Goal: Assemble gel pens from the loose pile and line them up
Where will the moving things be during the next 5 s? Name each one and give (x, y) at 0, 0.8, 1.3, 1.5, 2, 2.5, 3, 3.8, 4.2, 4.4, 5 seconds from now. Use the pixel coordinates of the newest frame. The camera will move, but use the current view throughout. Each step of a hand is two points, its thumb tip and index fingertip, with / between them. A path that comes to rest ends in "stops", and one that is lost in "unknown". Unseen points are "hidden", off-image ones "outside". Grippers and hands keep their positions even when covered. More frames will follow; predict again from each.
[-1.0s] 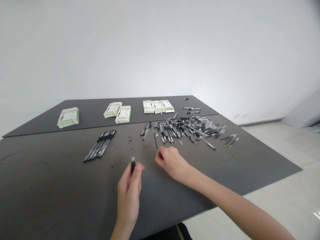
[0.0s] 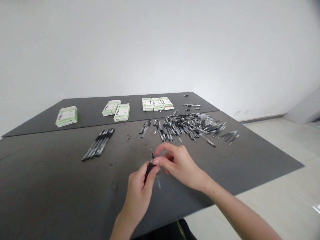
thin black ink refill: (155, 168) (178, 142) (175, 142) (174, 142) (173, 142) (176, 142) (175, 141) (162, 148) (157, 163) (156, 164) (148, 161)
left hand: (156, 167)/(158, 170) (156, 168)/(159, 173) (157, 172)/(159, 180) (157, 172)/(159, 179) (159, 172)/(160, 178) (159, 173)/(161, 178) (159, 172)/(160, 179) (157, 172)/(160, 178) (156, 171)/(162, 167) (156, 172)/(161, 166) (148, 169)/(151, 175)
right hand: (154, 160)/(156, 159) (192, 119)/(185, 132) (185, 119)/(177, 135) (181, 120)/(175, 135) (179, 121)/(173, 136) (182, 123)/(176, 137) (178, 125)/(178, 137) (154, 148)/(157, 156) (154, 162)/(154, 168) (153, 165)/(153, 166) (157, 137)/(158, 137)

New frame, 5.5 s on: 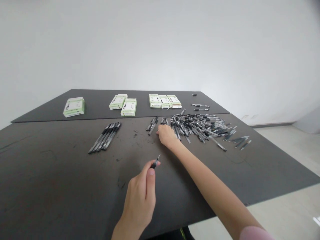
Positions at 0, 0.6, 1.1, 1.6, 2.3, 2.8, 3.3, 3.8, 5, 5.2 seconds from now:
clear gel pen barrel with black grip: (152, 167) (148, 163) (166, 171) (170, 176) stops
thin black ink refill: (157, 161) (154, 158) (172, 168) (178, 173) (177, 174) hidden hidden hidden hidden hidden
small silver pen tip cone: (158, 133) (164, 136) (187, 159) (189, 161) (186, 162) (184, 165) (181, 167) stops
left hand: (151, 170)/(157, 163) (148, 168)/(150, 161) (164, 175)/(166, 167) (167, 180)/(171, 171) (168, 181)/(171, 174) (168, 182)/(171, 175) (167, 182)/(170, 178) (167, 182)/(171, 176) stops
right hand: (159, 132)/(160, 132) (164, 137)/(163, 137) (182, 164)/(182, 169) (185, 166)/(185, 173) (185, 173)/(181, 175) (181, 175)/(181, 178) (177, 172)/(184, 184) (183, 165)/(182, 172) (182, 171)/(183, 175) (181, 179)/(178, 173)

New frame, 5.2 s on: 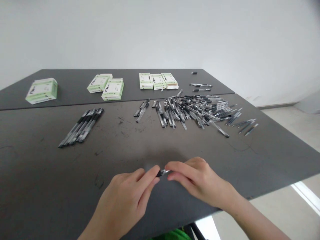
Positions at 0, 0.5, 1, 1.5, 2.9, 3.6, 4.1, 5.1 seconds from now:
clear gel pen barrel with black grip: (158, 174) (160, 175) (159, 174) (147, 165) (131, 164) (130, 164) (134, 161) (144, 160)
small silver pen tip cone: (167, 171) (167, 173) (165, 172) (157, 157) (139, 154) (138, 154) (141, 151) (152, 152)
clear pen cap with black clip: (137, 113) (137, 113) (137, 113) (137, 113) (137, 113) (129, 112) (156, 126) (154, 148)
left hand: (154, 181)/(160, 170) (155, 182)/(159, 172) (146, 181)/(157, 172) (149, 172)/(153, 165) (128, 170)/(135, 164) (128, 170)/(134, 166) (133, 166)/(140, 162) (144, 166)/(148, 166)
right hand: (171, 179)/(167, 171) (170, 176)/(167, 174) (164, 171)/(168, 180) (164, 164)/(162, 165) (137, 110)/(133, 110) (131, 109)/(129, 111) (153, 122)/(156, 128) (158, 139)/(160, 152)

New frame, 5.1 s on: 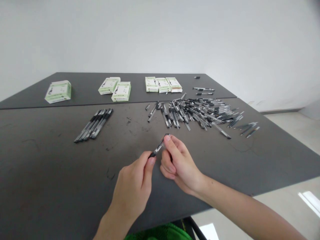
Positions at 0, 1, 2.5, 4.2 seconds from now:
clear gel pen barrel with black grip: (152, 155) (156, 162) (127, 168) (101, 126)
clear pen cap with black clip: (162, 144) (168, 152) (133, 144) (110, 114)
left hand: (152, 160)/(155, 161) (156, 165)/(159, 166) (132, 159)/(142, 161) (142, 184)/(150, 182)
right hand: (165, 135)/(167, 147) (199, 126)/(164, 122) (144, 172)/(151, 150) (96, 126)/(106, 126)

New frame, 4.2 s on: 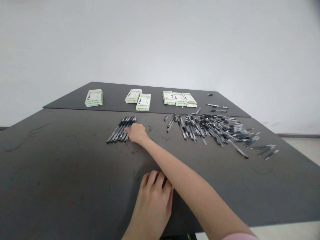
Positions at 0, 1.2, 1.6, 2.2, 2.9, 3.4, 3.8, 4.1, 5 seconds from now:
clear gel pen barrel with black grip: (171, 125) (171, 125) (169, 125) (170, 129) (181, 149) (174, 157) (177, 159) stops
left hand: (165, 189)/(172, 187) (170, 182)/(175, 179) (170, 178)/(173, 176) (171, 179)/(174, 177) (188, 154)/(188, 149) (181, 158)/(179, 157) (182, 162)/(182, 161) (182, 163)/(182, 162) (184, 163)/(182, 159)
right hand: (125, 130)/(131, 131) (176, 111)/(175, 120) (165, 125)/(167, 122) (168, 128)/(170, 126) (180, 178)/(179, 181) (208, 124)/(205, 128) (190, 117)/(190, 115) (190, 123)/(192, 122) (196, 135)/(197, 136)

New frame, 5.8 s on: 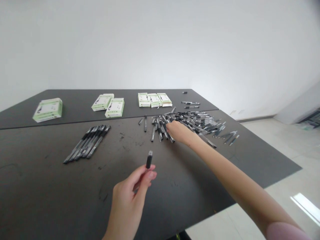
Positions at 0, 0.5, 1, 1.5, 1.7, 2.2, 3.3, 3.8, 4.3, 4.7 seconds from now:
thin black ink refill: hidden hidden hidden hidden hidden hidden (167, 129) (164, 111) (171, 123) (174, 124)
left hand: (151, 173)/(152, 168) (152, 173)/(154, 169) (152, 174)/(156, 170) (151, 174)/(154, 170) (152, 175)/(155, 171) (152, 174)/(155, 169) (152, 172)/(155, 168) (151, 171)/(154, 168) (155, 172)/(158, 170) (156, 173)/(159, 170)
right hand: (168, 130)/(168, 131) (163, 128)/(164, 124) (168, 125)/(169, 122) (162, 127)/(163, 123) (164, 128)/(164, 124) (166, 128)/(166, 124) (164, 132)/(165, 128) (164, 117)/(165, 122) (168, 122)/(168, 127) (171, 124)/(171, 127)

